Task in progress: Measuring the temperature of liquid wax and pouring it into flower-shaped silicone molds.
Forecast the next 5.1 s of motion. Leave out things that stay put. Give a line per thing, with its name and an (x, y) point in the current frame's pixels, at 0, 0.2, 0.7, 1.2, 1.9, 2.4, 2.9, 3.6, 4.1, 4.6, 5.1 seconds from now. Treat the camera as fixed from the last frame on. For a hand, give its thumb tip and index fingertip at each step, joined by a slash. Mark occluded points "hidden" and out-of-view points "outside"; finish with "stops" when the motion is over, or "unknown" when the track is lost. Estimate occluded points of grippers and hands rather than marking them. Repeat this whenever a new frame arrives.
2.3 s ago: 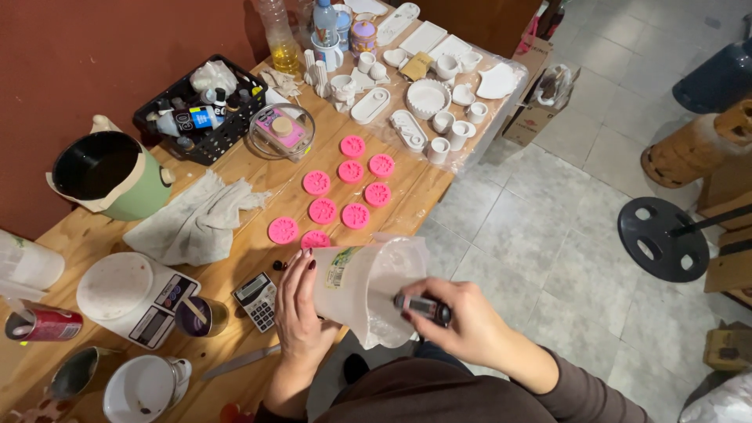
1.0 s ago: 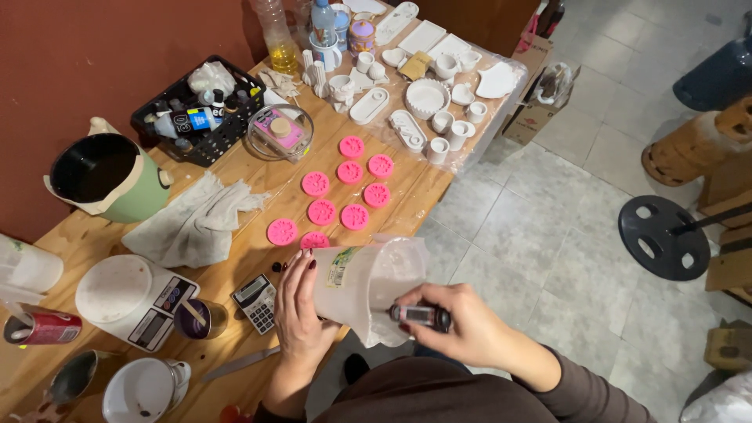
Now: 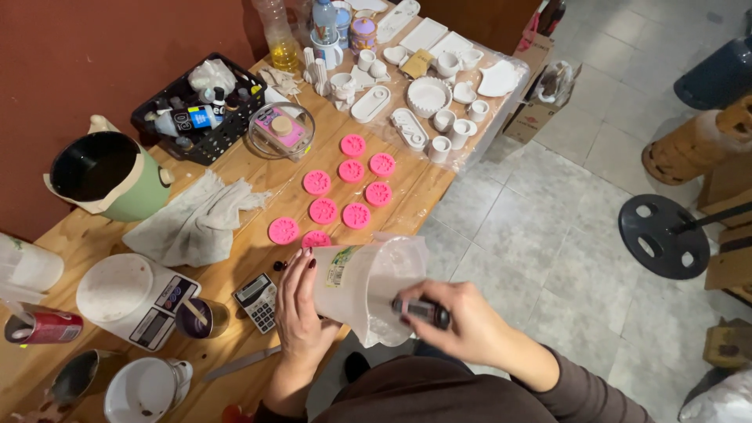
translucent plastic pitcher: (368, 289) (368, 289) (369, 287) (369, 289) (369, 288) (369, 288) (370, 291) (339, 277) (309, 317) outside outside
black digital probe thermometer: (422, 310) (422, 305) (420, 305) (421, 312) (423, 295) (420, 308) (423, 297) (400, 284) (359, 276) (335, 413) outside
left hand: (344, 297)/(311, 262) (345, 296)/(312, 262) (344, 295)/(312, 262) (344, 297)/(312, 262) (342, 297)/(312, 262) (343, 298)/(312, 262) (341, 300)/(309, 264) (311, 295)/(276, 276) (295, 351)/(240, 368) outside outside
right hand: (410, 319)/(402, 299) (411, 317)/(401, 298) (411, 318)/(401, 296) (411, 317)/(402, 296) (414, 314)/(403, 296) (413, 313)/(404, 295) (411, 313)/(404, 295) (393, 291)/(381, 275) (363, 296)/(338, 287) outside outside

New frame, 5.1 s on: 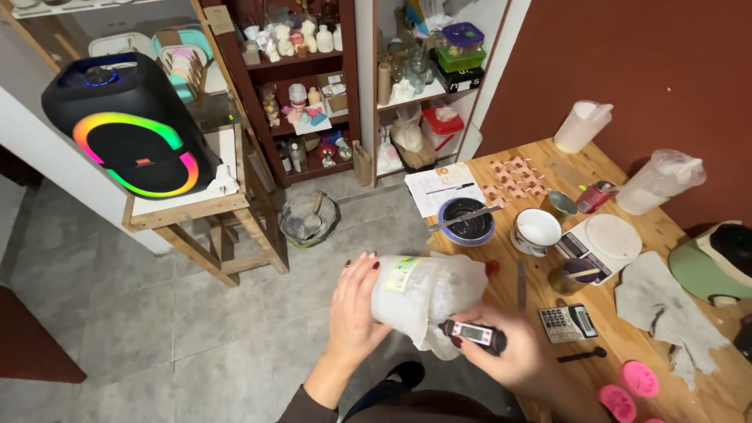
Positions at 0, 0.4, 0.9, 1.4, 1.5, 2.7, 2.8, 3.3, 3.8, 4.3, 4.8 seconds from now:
translucent plastic pitcher: (428, 298) (502, 301) (626, 350) outside outside outside outside outside outside stops
black digital probe thermometer: (475, 335) (550, 346) outside outside outside outside outside outside outside outside outside
left hand: (400, 311)/(377, 265) (467, 312)/(455, 258) (577, 336)/(595, 283) (654, 386)/(692, 347) (660, 391)/(693, 350) (651, 415)/(687, 382) (644, 406)/(684, 382) (630, 410)/(668, 378) (628, 410)/(668, 377) outside/(671, 378) (616, 422)/(664, 377)
right hand: (465, 335)/(460, 314) (534, 353)/(537, 331) outside/(648, 409) outside outside outside outside outside outside outside outside

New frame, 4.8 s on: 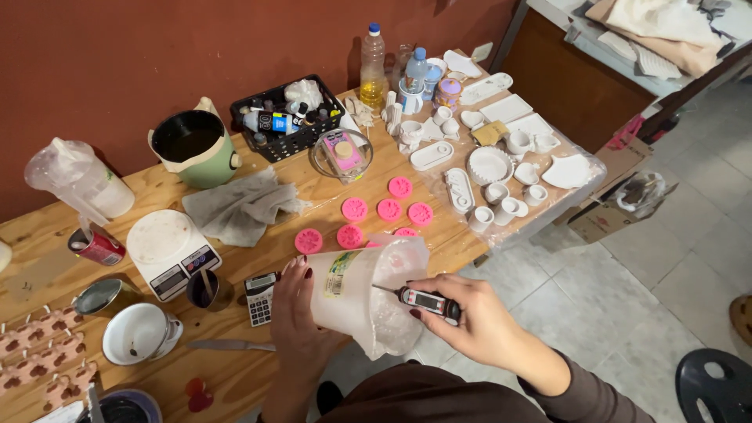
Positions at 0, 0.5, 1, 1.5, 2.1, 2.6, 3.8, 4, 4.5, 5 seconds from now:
black digital probe thermometer: (429, 302) (425, 326) (428, 317) (427, 305) (426, 308) (426, 326) (431, 311) (434, 311) (430, 316) (425, 325)
left hand: (349, 305)/(310, 275) (336, 300)/(309, 276) (343, 306)/(309, 277) (326, 304)/(308, 276) (327, 304)/(308, 276) (337, 299)/(309, 276) (332, 296)/(309, 274) (328, 296)/(307, 275) (329, 303)/(308, 276) (336, 303)/(309, 279)

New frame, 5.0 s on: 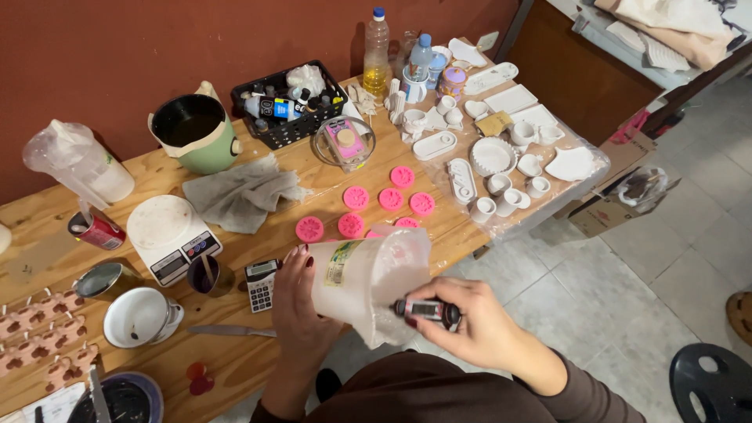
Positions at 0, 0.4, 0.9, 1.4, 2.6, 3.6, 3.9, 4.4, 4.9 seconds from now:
translucent plastic pitcher: (369, 284) (372, 288) (369, 286) (368, 305) (425, 262) (448, 263) (428, 266) (257, 325) (184, 310)
black digital probe thermometer: (427, 310) (425, 309) (424, 296) (416, 282) (465, 252) (546, 268) (522, 265) (329, 220) (224, 221)
left hand: (337, 288)/(311, 263) (337, 290)/(314, 265) (341, 291)/(310, 264) (349, 294)/(323, 265) (398, 334)/(355, 271) (446, 283)/(410, 245) (427, 286)/(386, 250) (316, 316)/(268, 279) (309, 331)/(271, 281)
right hand: (417, 315)/(412, 296) (414, 318)/(409, 296) (415, 310)/(409, 290) (405, 287)/(410, 231) (453, 256)/(451, 237) (536, 271)/(523, 260) (520, 269)/(504, 259) (336, 218)/(326, 212) (244, 232)/(239, 209)

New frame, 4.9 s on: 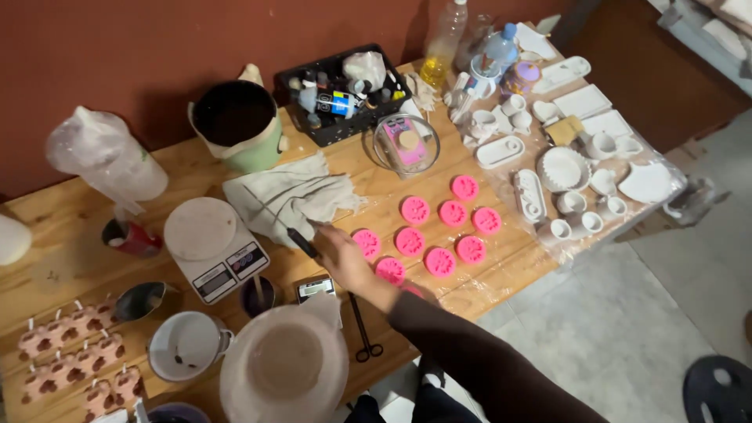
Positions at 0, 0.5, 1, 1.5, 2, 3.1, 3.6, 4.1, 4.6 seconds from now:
translucent plastic pitcher: (286, 367) (441, 276) (435, 205) (424, 216) (421, 218) (411, 225) stops
black digital probe thermometer: (301, 242) (315, 250) stops
left hand: (423, 400)/(381, 338) (447, 330)/(396, 270) (377, 311)/(362, 291) (384, 273)/(370, 254) stops
right hand: (324, 258)/(320, 232) (432, 327)/(438, 256) (445, 236)/(455, 184) (438, 240)/(439, 196) (438, 240)/(437, 196) (426, 242)/(421, 201) (424, 241)/(419, 201) (425, 242)/(419, 203) (424, 243)/(416, 206)

